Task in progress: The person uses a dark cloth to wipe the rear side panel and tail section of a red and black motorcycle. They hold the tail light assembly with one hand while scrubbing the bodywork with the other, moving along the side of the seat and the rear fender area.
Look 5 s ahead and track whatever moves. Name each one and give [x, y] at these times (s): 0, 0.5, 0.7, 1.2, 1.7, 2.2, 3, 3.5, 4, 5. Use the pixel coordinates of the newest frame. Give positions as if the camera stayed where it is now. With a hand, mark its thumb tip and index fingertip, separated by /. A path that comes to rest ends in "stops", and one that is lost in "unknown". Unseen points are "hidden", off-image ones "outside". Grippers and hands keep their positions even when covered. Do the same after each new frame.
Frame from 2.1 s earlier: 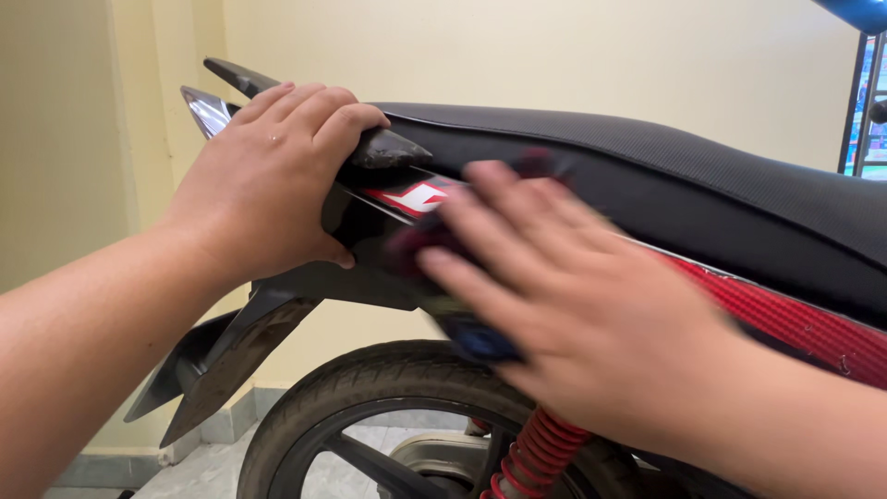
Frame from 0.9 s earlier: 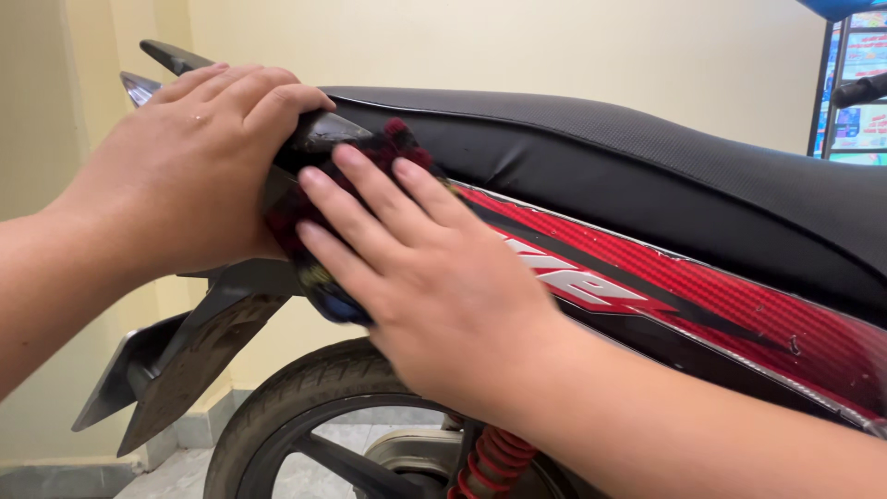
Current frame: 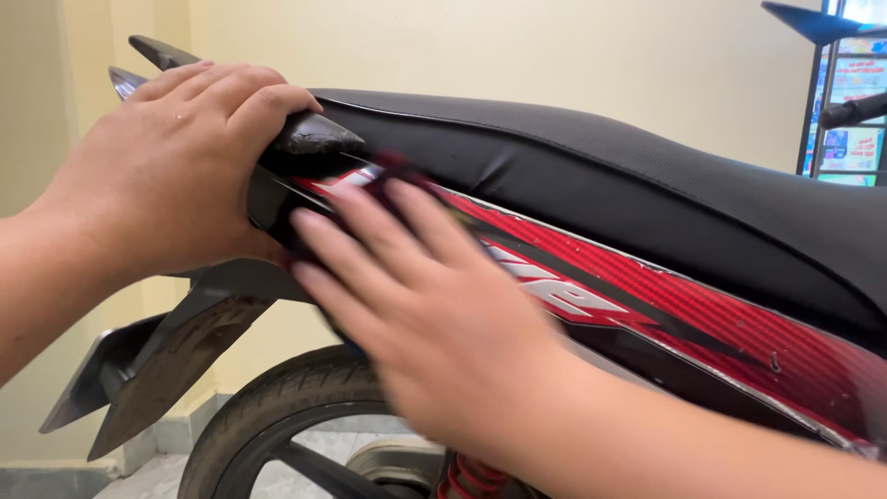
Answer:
dark multicolored cloth: [381, 247] [389, 229] [382, 234] [374, 224] [370, 203] [382, 203] [491, 309] [465, 303] [479, 288] [502, 279]
left hand: [294, 268]/[305, 112] [290, 256]/[306, 107] [300, 268]/[306, 109] [292, 270]/[311, 106] [293, 238]/[317, 111] [294, 258]/[313, 105] [293, 286]/[309, 101] stops
right hand: [371, 344]/[300, 275] [377, 335]/[300, 248] [386, 339]/[318, 255] [342, 345]/[314, 213] [346, 276]/[242, 205] [328, 296]/[283, 215] [476, 398]/[392, 322] [467, 392]/[379, 326] [472, 373]/[396, 261] [467, 356]/[414, 257]

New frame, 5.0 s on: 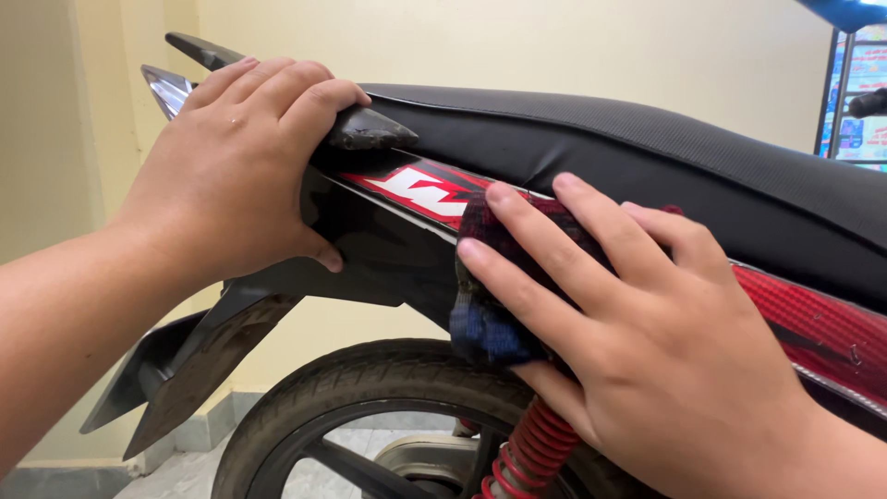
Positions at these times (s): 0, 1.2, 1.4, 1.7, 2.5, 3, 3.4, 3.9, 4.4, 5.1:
dark multicolored cloth: [554, 277] [430, 220] [462, 247] [427, 210] [551, 281] [548, 273] [448, 256] [449, 244] [456, 247] [562, 286]
left hand: [335, 285]/[357, 106] [327, 256]/[355, 108] [331, 284]/[352, 108] [325, 251]/[356, 105] [332, 283]/[353, 103] [336, 291]/[357, 113] [334, 275]/[356, 114] [335, 280]/[359, 113] [339, 283]/[361, 109] [342, 288]/[367, 100]
right hand: [518, 352]/[470, 258] [393, 288]/[346, 200] [426, 331]/[378, 230] [392, 278]/[347, 188] [520, 370]/[467, 259] [505, 362]/[464, 251] [438, 326]/[360, 244] [423, 318]/[362, 237] [443, 315]/[374, 243] [542, 350]/[464, 270]

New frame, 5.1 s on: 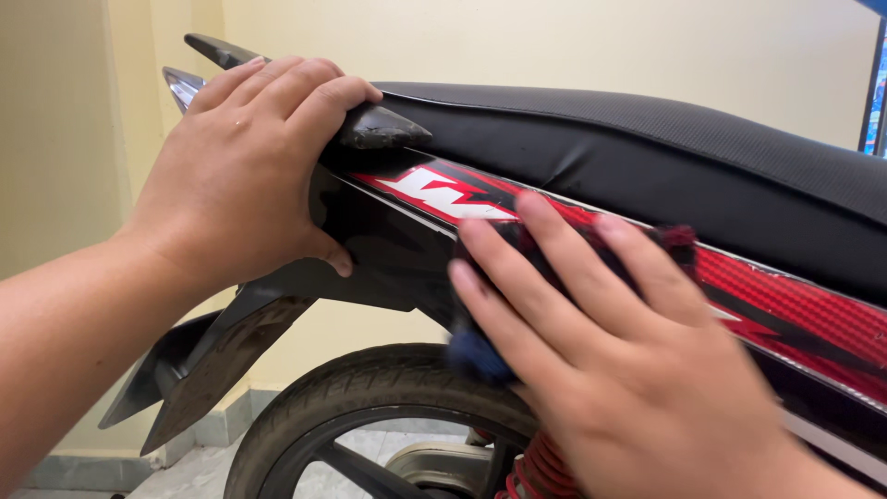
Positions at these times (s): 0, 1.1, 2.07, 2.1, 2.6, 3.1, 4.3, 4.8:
dark multicolored cloth: [561, 294] [540, 258] [562, 277] [549, 269] [535, 272] [529, 276] [390, 219] [413, 214]
left hand: [344, 291]/[368, 102] [342, 287]/[365, 108] [351, 283]/[374, 100] [351, 282]/[374, 100] [351, 281]/[374, 93] [347, 280]/[366, 93] [318, 199]/[350, 97] [326, 248]/[349, 96]
right hand: [539, 362]/[459, 276] [485, 348]/[450, 225] [532, 374]/[483, 296] [523, 366]/[471, 290] [559, 357]/[468, 290] [534, 369]/[458, 294] [384, 292]/[316, 237] [400, 296]/[332, 229]

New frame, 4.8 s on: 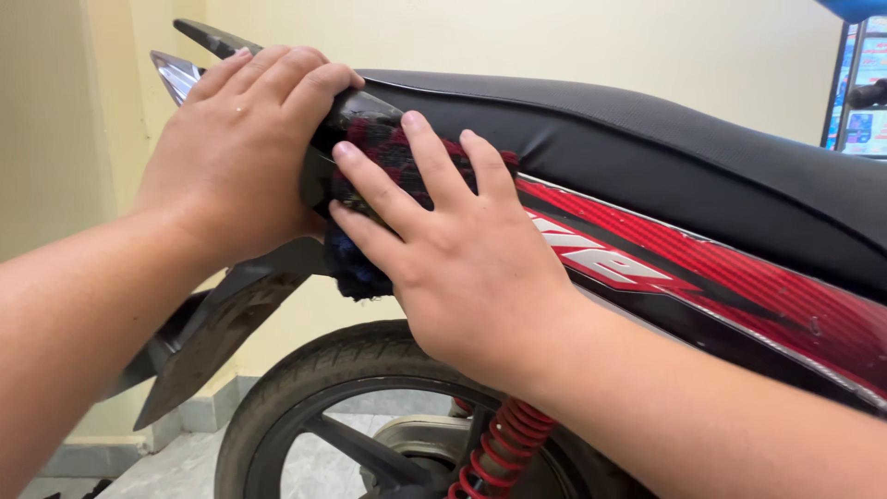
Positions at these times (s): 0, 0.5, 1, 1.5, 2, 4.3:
dark multicolored cloth: [413, 201] [396, 200] [386, 213] [396, 253] [451, 247] [481, 241]
left hand: [328, 233]/[351, 91] [322, 189]/[350, 89] [308, 176]/[344, 90] [314, 198]/[344, 89] [324, 259]/[343, 88] [321, 251]/[345, 82]
right hand: [401, 275]/[338, 214] [382, 271]/[323, 218] [369, 293]/[309, 231] [387, 331]/[347, 276] [489, 346]/[391, 275] [483, 302]/[403, 239]

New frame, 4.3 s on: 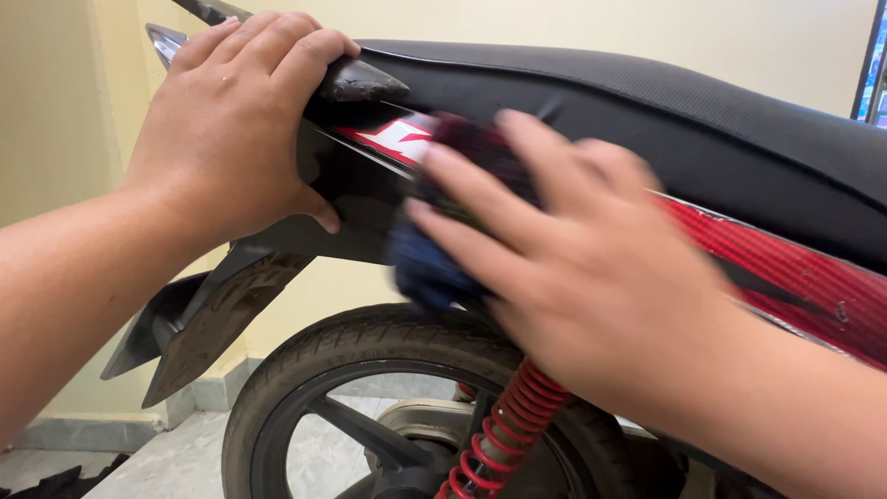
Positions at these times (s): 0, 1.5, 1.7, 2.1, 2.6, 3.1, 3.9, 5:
dark multicolored cloth: [478, 215] [448, 209] [499, 223] [528, 238] [520, 236] [517, 236] [392, 175] [398, 191]
left hand: [326, 228]/[347, 60] [327, 247]/[340, 61] [328, 242]/[347, 63] [328, 247]/[341, 55] [332, 247]/[345, 63] [333, 244]/[342, 60] [315, 157]/[344, 64] [325, 214]/[347, 58]
right hand: [480, 274]/[402, 213] [468, 281]/[388, 223] [514, 304]/[430, 245] [550, 313]/[463, 255] [531, 312]/[452, 249] [528, 307]/[452, 250] [387, 246]/[326, 186] [415, 258]/[341, 212]

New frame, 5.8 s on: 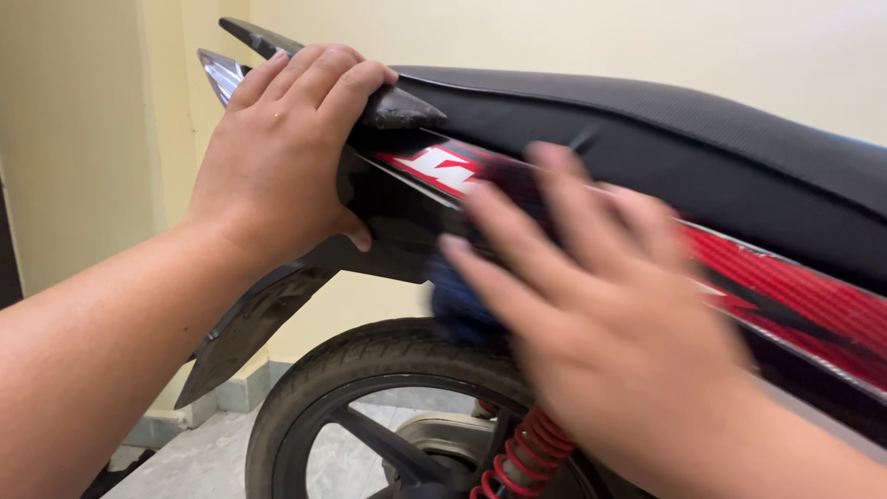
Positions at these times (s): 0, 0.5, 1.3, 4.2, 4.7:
dark multicolored cloth: [520, 252] [524, 254] [440, 226] [558, 220] [550, 222]
left hand: [362, 259]/[385, 89] [362, 262]/[385, 90] [355, 259]/[379, 90] [662, 309]/[629, 168] [652, 306]/[619, 170]
right hand: [521, 325]/[455, 259] [530, 326]/[462, 266] [458, 285]/[393, 240] unknown

